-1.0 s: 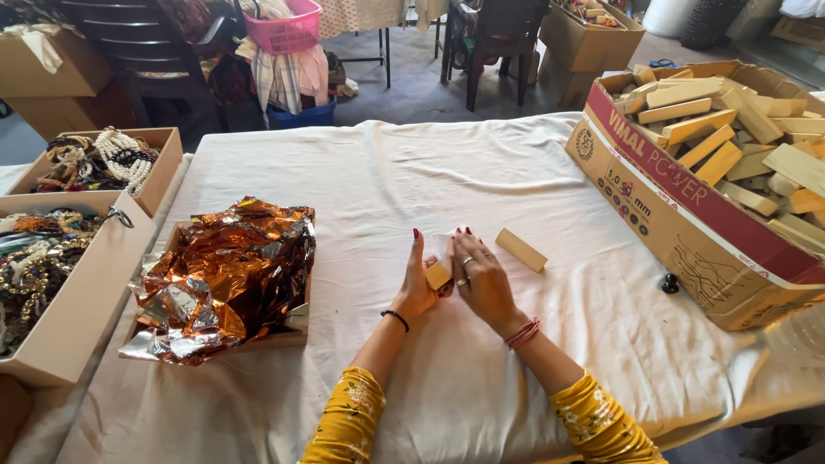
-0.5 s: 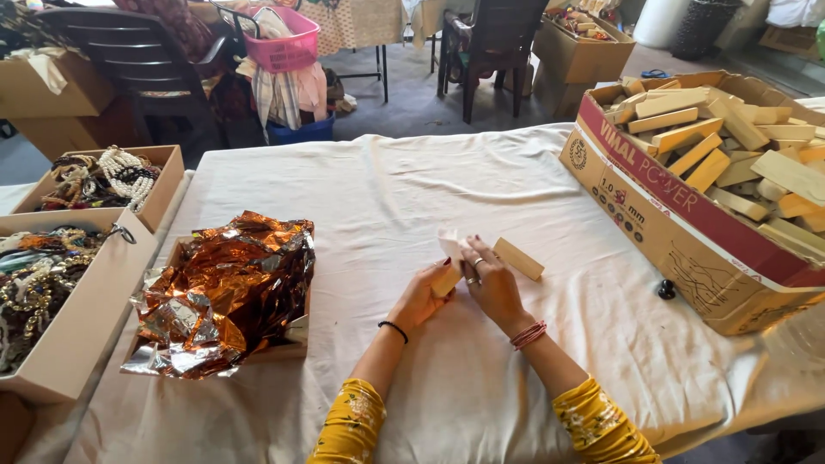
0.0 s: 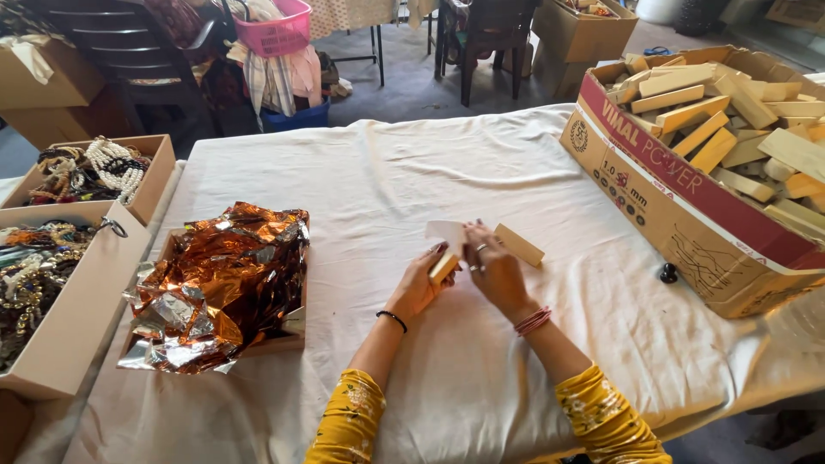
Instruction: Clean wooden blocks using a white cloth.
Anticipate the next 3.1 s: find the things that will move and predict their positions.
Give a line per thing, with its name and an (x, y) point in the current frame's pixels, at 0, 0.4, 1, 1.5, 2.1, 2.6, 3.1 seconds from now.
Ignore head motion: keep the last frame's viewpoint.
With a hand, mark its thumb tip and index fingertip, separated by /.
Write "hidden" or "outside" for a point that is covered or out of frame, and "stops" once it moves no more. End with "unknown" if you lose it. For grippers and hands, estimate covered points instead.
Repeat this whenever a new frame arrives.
wooden block: (445, 267) (434, 266) (444, 259) (439, 249) (431, 266) (433, 267) (435, 275)
small white cloth: (447, 235) (457, 231) (462, 231) (426, 248) (440, 244) (446, 242) (434, 251)
left hand: (437, 248)/(452, 251) (430, 250)/(439, 254) (436, 240)/(460, 240) (425, 246)/(442, 249) (424, 252)/(438, 262) (432, 248)/(441, 265) (430, 248)/(440, 258)
right hand: (464, 247)/(462, 231) (452, 257)/(450, 242) (471, 242)/(467, 235) (437, 272)/(435, 265) (443, 264)/(448, 258) (453, 259)/(457, 255) (444, 267)/(450, 262)

